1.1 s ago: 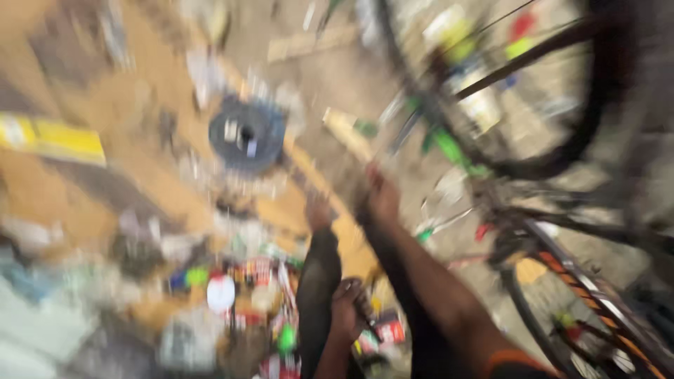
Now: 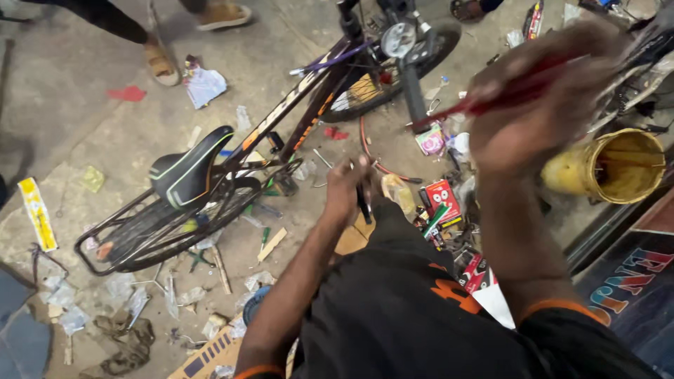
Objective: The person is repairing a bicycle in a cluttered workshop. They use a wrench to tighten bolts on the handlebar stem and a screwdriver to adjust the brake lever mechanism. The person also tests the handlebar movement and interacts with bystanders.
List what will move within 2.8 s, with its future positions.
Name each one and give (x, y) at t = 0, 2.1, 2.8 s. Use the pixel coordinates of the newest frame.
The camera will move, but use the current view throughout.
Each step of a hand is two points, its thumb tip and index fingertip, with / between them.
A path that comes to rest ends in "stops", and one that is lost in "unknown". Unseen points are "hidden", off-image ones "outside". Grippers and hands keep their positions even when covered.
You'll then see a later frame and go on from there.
red-handled screwdriver: (505, 93) (487, 67) (488, 80)
black brake lever: (363, 202) (415, 156) (416, 155)
left hand: (364, 160)/(371, 164) (439, 132)/(439, 124) (438, 132)/(438, 125)
right hand: (538, 56)/(527, 42) (524, 30)/(525, 42) (503, 56)/(491, 64)

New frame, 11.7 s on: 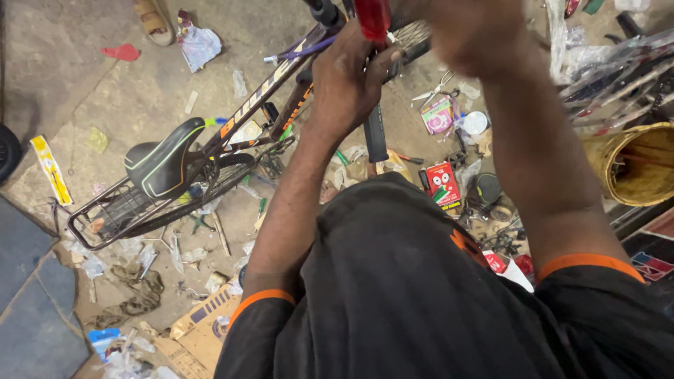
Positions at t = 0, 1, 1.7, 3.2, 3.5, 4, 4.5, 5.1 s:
red-handled screwdriver: (373, 21) (421, 115) (420, 109) (423, 109) stops
black brake lever: (305, 77) (306, 63) (300, 78) (301, 77) (303, 77) (296, 68) (301, 59) (305, 67)
left hand: (393, 52)/(380, 37) (385, 76)/(381, 70) (383, 80)/(371, 77) (376, 91)/(372, 86) (375, 94)/(371, 86) (379, 84)/(370, 82) (380, 88)/(373, 78) (377, 87)/(377, 74)
right hand: (387, 31)/(392, 22) (402, 67)/(398, 87) (397, 64)/(393, 83) (393, 72)/(395, 90) (392, 72)/(394, 91) (394, 72)/(393, 90) (395, 71)/(395, 88) (398, 67)/(396, 84)

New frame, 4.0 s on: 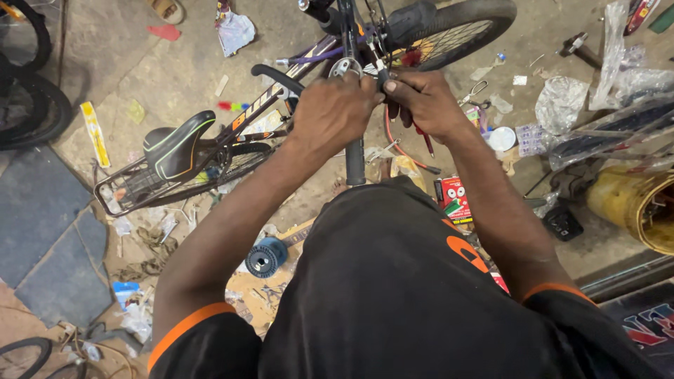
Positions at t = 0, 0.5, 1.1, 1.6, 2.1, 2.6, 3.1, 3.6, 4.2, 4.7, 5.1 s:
black brake lever: (283, 79) (287, 70) (291, 78) (287, 93) (292, 84) (294, 79) (289, 96) (292, 79) (292, 85) (295, 87) (298, 88)
left hand: (368, 97)/(360, 94) (369, 102)/(363, 91) (366, 101)/(367, 87) (375, 88)/(362, 92) (371, 96)/(365, 94) (364, 103)/(368, 92) (378, 82)/(365, 81) (364, 101)/(364, 94) (376, 100)/(368, 91) (386, 102)/(370, 94) (389, 95)/(372, 93)

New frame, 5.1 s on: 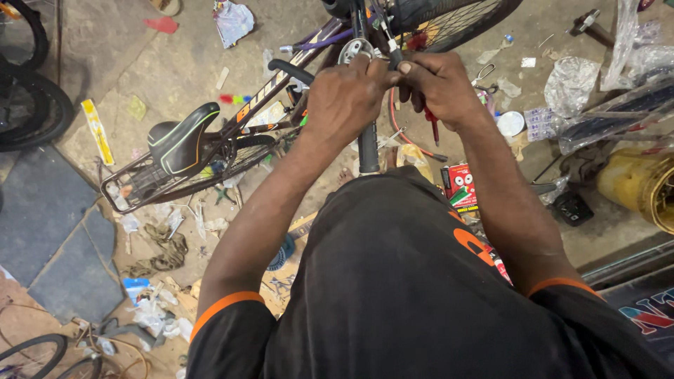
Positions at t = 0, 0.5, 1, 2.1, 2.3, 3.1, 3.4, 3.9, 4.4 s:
red-handled screwdriver: (431, 115) (430, 111) (433, 111) (424, 108) (422, 111) (433, 111) (422, 125) (425, 142) hidden
black brake lever: (296, 72) (298, 71) (302, 55) (325, 127) (324, 127) (324, 127) (324, 131) (312, 138) (304, 161)
small metal coil spring: hidden hidden hidden hidden hidden hidden (412, 107) (419, 115) (381, 149)
left hand: (392, 76)/(375, 75) (388, 72)/(376, 72) (372, 81)/(378, 70) (403, 143)/(408, 131) (403, 141)/(407, 132) (404, 142)/(409, 131) (402, 141)/(405, 133) (383, 135)/(382, 131) (364, 146)/(358, 145)
right hand: (403, 65)/(396, 81) (404, 62)/(398, 77) (406, 60)/(402, 77) (433, 54)/(422, 74) (436, 58)/(424, 78) (430, 50)/(427, 78) (432, 94)/(415, 114) (440, 100)/(424, 113) (403, 131)/(390, 148)

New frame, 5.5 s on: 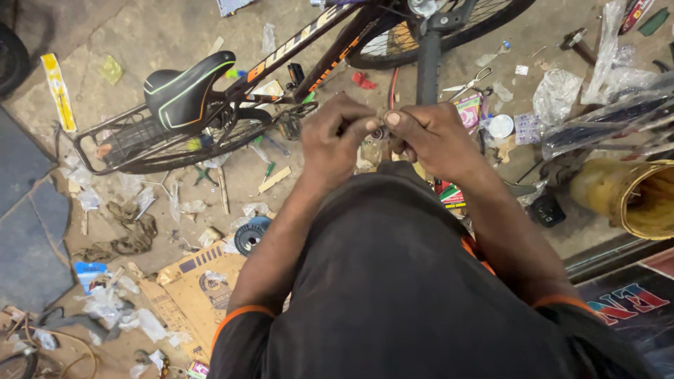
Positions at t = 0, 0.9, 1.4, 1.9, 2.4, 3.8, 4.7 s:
red-handled screwdriver: hidden hidden hidden hidden (414, 166) (462, 160) (459, 160)
black brake lever: hidden hidden (355, 163) (357, 160) (392, 123) (405, 140) (420, 149)
small silver wrench: hidden hidden (351, 169) (349, 140) (361, 165) hidden hidden
small metal coil spring: (379, 132) hidden hidden hidden hidden (449, 121) (438, 129)
left hand: (375, 121)/(369, 117) (359, 111)/(357, 108) (304, 107)/(317, 109) (284, 91)/(297, 94) (341, 121)/(361, 124) (411, 130)/(416, 127) (427, 156)/(425, 153)
right hand: (391, 116)/(393, 144) (368, 132)/(370, 127) (379, 145)/(380, 146) (387, 159)/(388, 159) (421, 125)/(417, 126) (452, 126)/(454, 124) (449, 122)/(443, 123)

